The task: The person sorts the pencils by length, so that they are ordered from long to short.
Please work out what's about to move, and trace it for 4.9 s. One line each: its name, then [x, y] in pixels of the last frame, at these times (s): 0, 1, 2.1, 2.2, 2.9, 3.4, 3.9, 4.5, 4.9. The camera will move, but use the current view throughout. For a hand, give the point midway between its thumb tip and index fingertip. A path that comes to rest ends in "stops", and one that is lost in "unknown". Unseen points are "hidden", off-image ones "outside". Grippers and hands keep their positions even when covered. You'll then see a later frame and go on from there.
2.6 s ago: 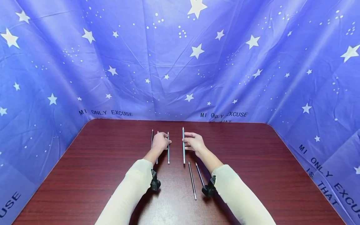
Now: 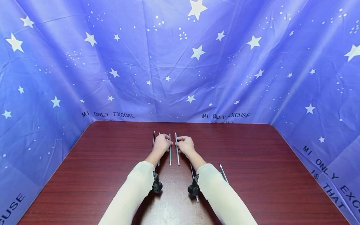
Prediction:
left hand: [174, 141] [174, 141] [174, 141] [174, 141] [176, 139] [176, 140] [183, 146] [191, 163] [194, 171]
right hand: [178, 141] [178, 143] [179, 141] [179, 141] [181, 140] [184, 141] [190, 146] [197, 159] [201, 167]

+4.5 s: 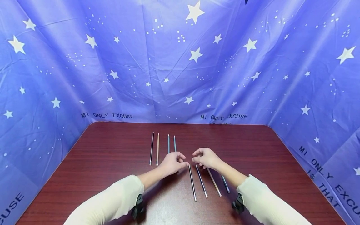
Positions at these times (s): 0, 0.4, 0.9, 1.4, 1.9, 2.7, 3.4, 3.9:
black pencil: [192, 182] [192, 182] [192, 184] [192, 184] [190, 182] [193, 184] [193, 171] [192, 170]
dark blue pencil: [201, 181] [201, 181] [202, 182] [202, 182] [205, 180] [205, 177] [202, 170] [201, 168]
left hand: [189, 163] [192, 170] [195, 172] [194, 172] [193, 171] [192, 170] [189, 158] [189, 157]
right hand: [195, 159] [199, 167] [199, 171] [199, 172] [199, 174] [200, 168] [199, 161] [198, 160]

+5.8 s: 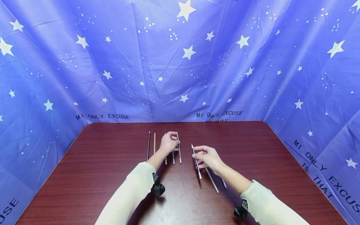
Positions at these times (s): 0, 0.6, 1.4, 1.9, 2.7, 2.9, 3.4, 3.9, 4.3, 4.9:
dark blue pencil: [196, 161] [196, 161] [197, 156] [197, 154] [197, 148] [196, 148] [192, 148] [190, 149] stops
right hand: [196, 154] [195, 153] [197, 148] [197, 146] [197, 141] [197, 141] [192, 141] [190, 143] stops

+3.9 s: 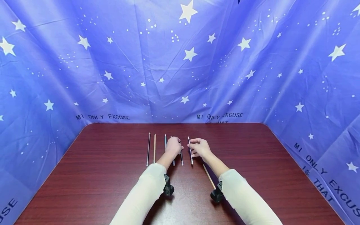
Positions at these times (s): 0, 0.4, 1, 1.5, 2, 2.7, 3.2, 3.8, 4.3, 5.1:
left hand: [184, 145] [184, 145] [184, 145] [184, 144] [184, 144] [184, 144] [184, 144] [185, 145] [186, 144] [200, 160]
right hand: [191, 144] [189, 145] [188, 145] [188, 145] [188, 145] [188, 146] [188, 146] [191, 145] [195, 144] [209, 152]

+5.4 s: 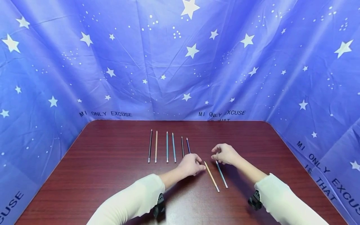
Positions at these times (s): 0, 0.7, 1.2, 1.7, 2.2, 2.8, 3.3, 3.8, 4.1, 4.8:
yellow pencil: [212, 176] [211, 176] [205, 177] [204, 176] [201, 173] [201, 168] [202, 166] [201, 163] [201, 162] [200, 154]
teal blue pencil: [222, 174] [222, 174] [223, 173] [224, 173] [225, 172] [220, 167] [216, 164] stops
left hand: [206, 167] [210, 171] [211, 173] [210, 170] [207, 167] [204, 160] [204, 158] [203, 155] [202, 153] [201, 146]
right hand: [215, 156] [218, 165] [219, 167] [219, 168] [219, 166] [217, 161] [214, 158] [213, 157] stops

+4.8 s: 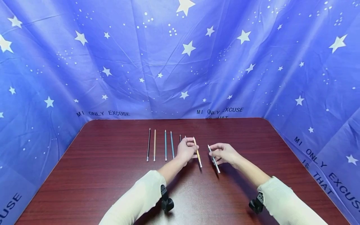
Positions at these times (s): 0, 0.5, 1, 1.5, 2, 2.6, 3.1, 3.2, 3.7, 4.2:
yellow pencil: [197, 152] [194, 146] [196, 145] [196, 145] [196, 146] [197, 146] [198, 148] stops
teal blue pencil: [214, 159] [214, 159] [213, 160] [213, 159] [213, 159] [213, 158] [213, 156] [213, 156] [212, 152] [212, 148]
left hand: [199, 144] [195, 137] [198, 137] [199, 138] [198, 138] [199, 138] [199, 141] [199, 142] stops

